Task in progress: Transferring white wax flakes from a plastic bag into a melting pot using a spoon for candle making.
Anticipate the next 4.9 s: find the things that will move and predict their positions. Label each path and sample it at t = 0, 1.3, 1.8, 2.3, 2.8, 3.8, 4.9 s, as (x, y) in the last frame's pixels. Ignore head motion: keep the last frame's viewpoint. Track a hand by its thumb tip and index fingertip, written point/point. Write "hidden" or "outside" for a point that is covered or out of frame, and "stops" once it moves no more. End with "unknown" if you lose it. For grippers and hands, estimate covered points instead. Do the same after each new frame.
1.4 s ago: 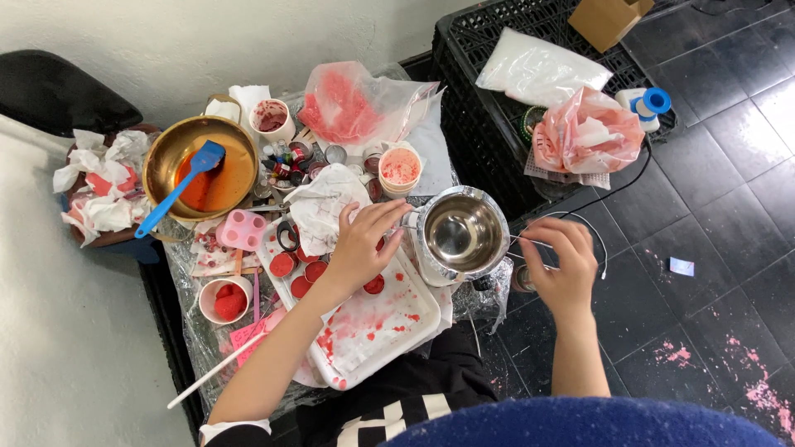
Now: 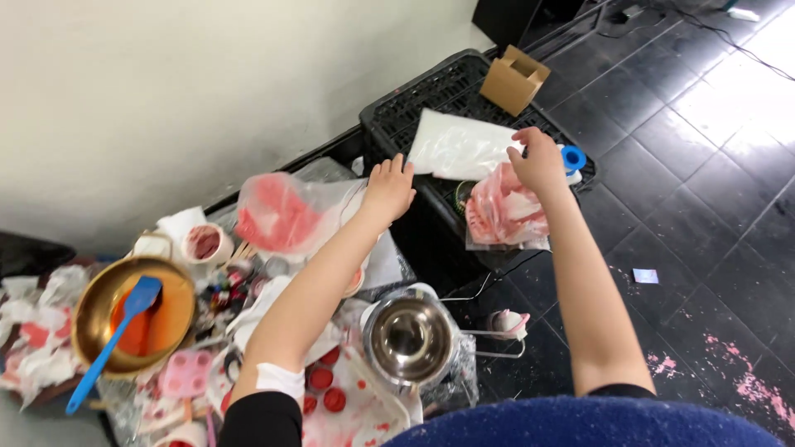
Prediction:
clear zip bag of white wax flakes: (462, 147) (448, 137) (350, 259) (326, 277) (340, 274) (329, 337) (324, 306)
left hand: (412, 197)/(411, 169) (402, 166)/(384, 141) (308, 271)/(317, 253) (275, 286)/(274, 268) (302, 286)/(289, 259) (324, 332)/(338, 297) (321, 308)/(302, 280)
right hand: (505, 151)/(513, 138) (497, 130)/(499, 114) (403, 224)/(394, 202) (388, 286)/(382, 245) (385, 282)/(389, 247) (361, 304)/(357, 286) (335, 312)/(328, 282)

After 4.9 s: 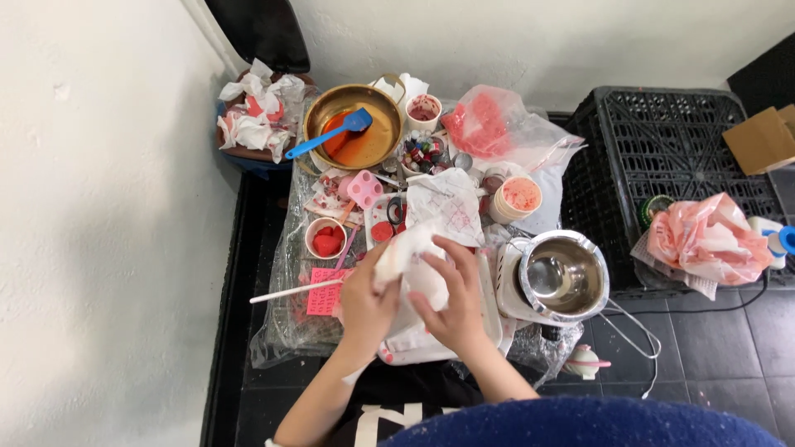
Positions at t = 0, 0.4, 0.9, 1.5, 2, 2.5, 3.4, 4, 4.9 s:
clear zip bag of white wax flakes: (410, 276) (430, 273) (410, 281) (408, 298) (412, 303) (410, 303) (404, 300) (408, 301) (412, 300)
left hand: (403, 277)/(393, 246) (429, 286)/(421, 242) (407, 282)/(405, 234) (394, 285)/(408, 269) (408, 285)/(417, 265) (406, 281)/(413, 269) (387, 263)/(390, 255) (399, 280)/(402, 270) (409, 272)/(405, 270)
right hand: (422, 285)/(434, 254) (439, 278)/(458, 249) (424, 282)/(438, 254) (424, 294)/(426, 274) (429, 289)/(432, 282) (430, 291)/(425, 283) (410, 287)/(411, 261) (430, 275)/(424, 263) (420, 267)/(426, 254)

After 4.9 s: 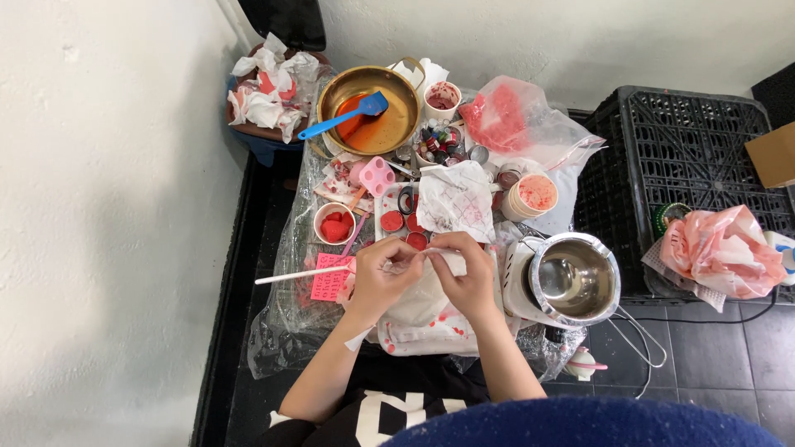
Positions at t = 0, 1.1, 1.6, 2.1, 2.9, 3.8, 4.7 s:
clear zip bag of white wax flakes: (422, 286) (414, 280) (404, 259) (380, 291) (391, 263) (401, 266) (408, 266)
left hand: (421, 258)/(417, 256) (383, 268)/(366, 255) (382, 283)/(384, 264) (384, 280)/(367, 267) (396, 280)/(391, 260) (410, 242)/(406, 232) (417, 238)/(408, 240)
right hand: (432, 254)/(440, 241) (485, 211)/(455, 257) (416, 254)/(437, 217) (392, 265)/(384, 231) (398, 265)/(397, 258) (419, 215)/(417, 211) (427, 220)/(427, 220)

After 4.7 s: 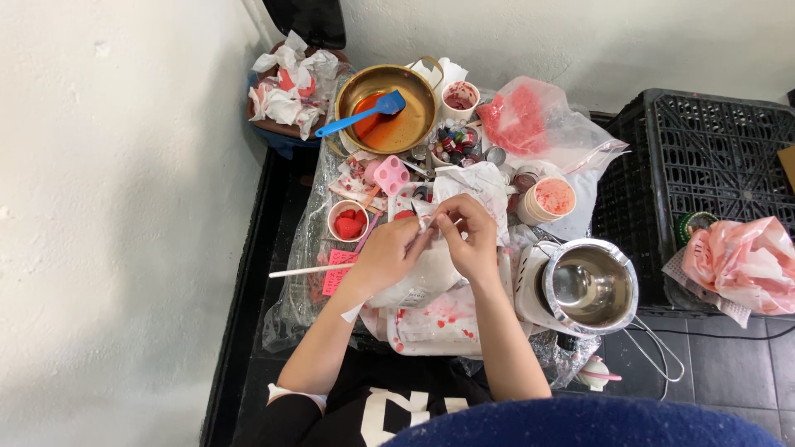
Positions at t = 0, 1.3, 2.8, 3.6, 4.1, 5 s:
clear zip bag of white wax flakes: (420, 263) (366, 226) (385, 210) (410, 206) (419, 204) (416, 208)
black-handled scissors: hidden (420, 194) (453, 236) (420, 276) stops
left hand: (429, 235)/(421, 237) (329, 246)/(346, 235) (350, 223)/(351, 196) (378, 225)/(394, 197) (397, 236)/(410, 208) (375, 220)/(403, 190)
right hand: (440, 217)/(440, 217) (422, 199)/(438, 192) (444, 266)/(439, 260) (431, 310)/(412, 280) (437, 304)/(414, 277) (431, 295)/(423, 265)

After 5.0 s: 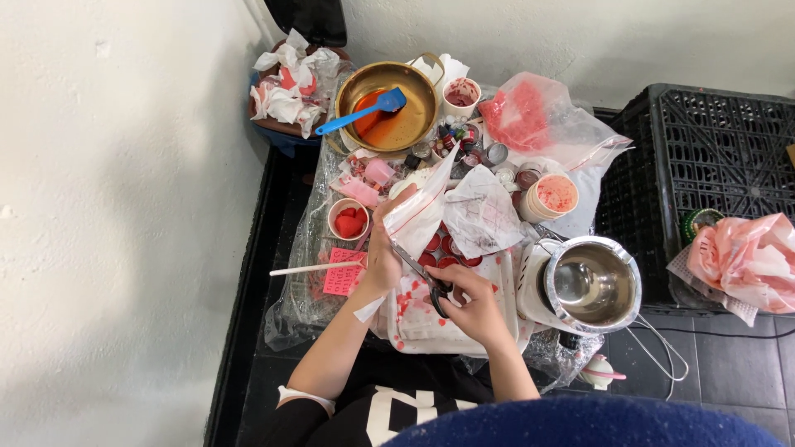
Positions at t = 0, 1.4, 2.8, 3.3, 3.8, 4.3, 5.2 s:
clear zip bag of white wax flakes: (419, 211) (421, 209) (414, 213) (403, 220) (405, 221) (400, 228) (400, 231)
black-handled scissors: (429, 278) (420, 278) (425, 274) (442, 285) (447, 308) stops
left hand: (377, 223)/(406, 193) (388, 228)/(398, 196) (376, 235)/(402, 184) (387, 210)/(378, 195) (405, 233)/(390, 201) (392, 234)/(389, 228) (375, 225)/(381, 223)
right hand: (434, 298)/(426, 268) (414, 294)/(421, 263) (425, 299)/(427, 269) (454, 284)/(455, 276) (397, 233)/(397, 223) (421, 217)/(422, 212) (428, 206)/(431, 204)

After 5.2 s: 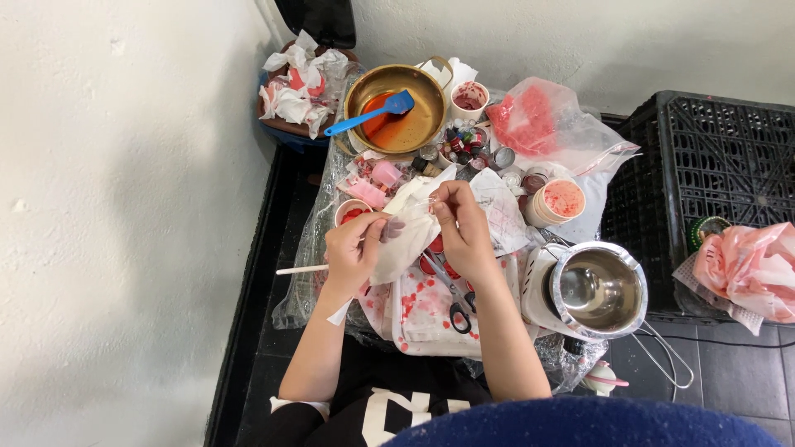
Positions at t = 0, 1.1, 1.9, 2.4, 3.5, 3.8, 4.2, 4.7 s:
left hand: (382, 220)/(389, 218) (407, 220)/(402, 216) (395, 241)/(406, 206) (397, 234)/(394, 208) (399, 232)/(402, 221) (410, 251)/(400, 214) (468, 267)/(460, 256) (450, 213)/(455, 189)
right hand: (436, 202)/(439, 199) (448, 195)/(454, 190) (454, 191)/(456, 186) (440, 204)/(442, 197) (465, 193)/(465, 190) (465, 196)/(467, 190) (452, 197)/(452, 192) (459, 190)/(460, 188)

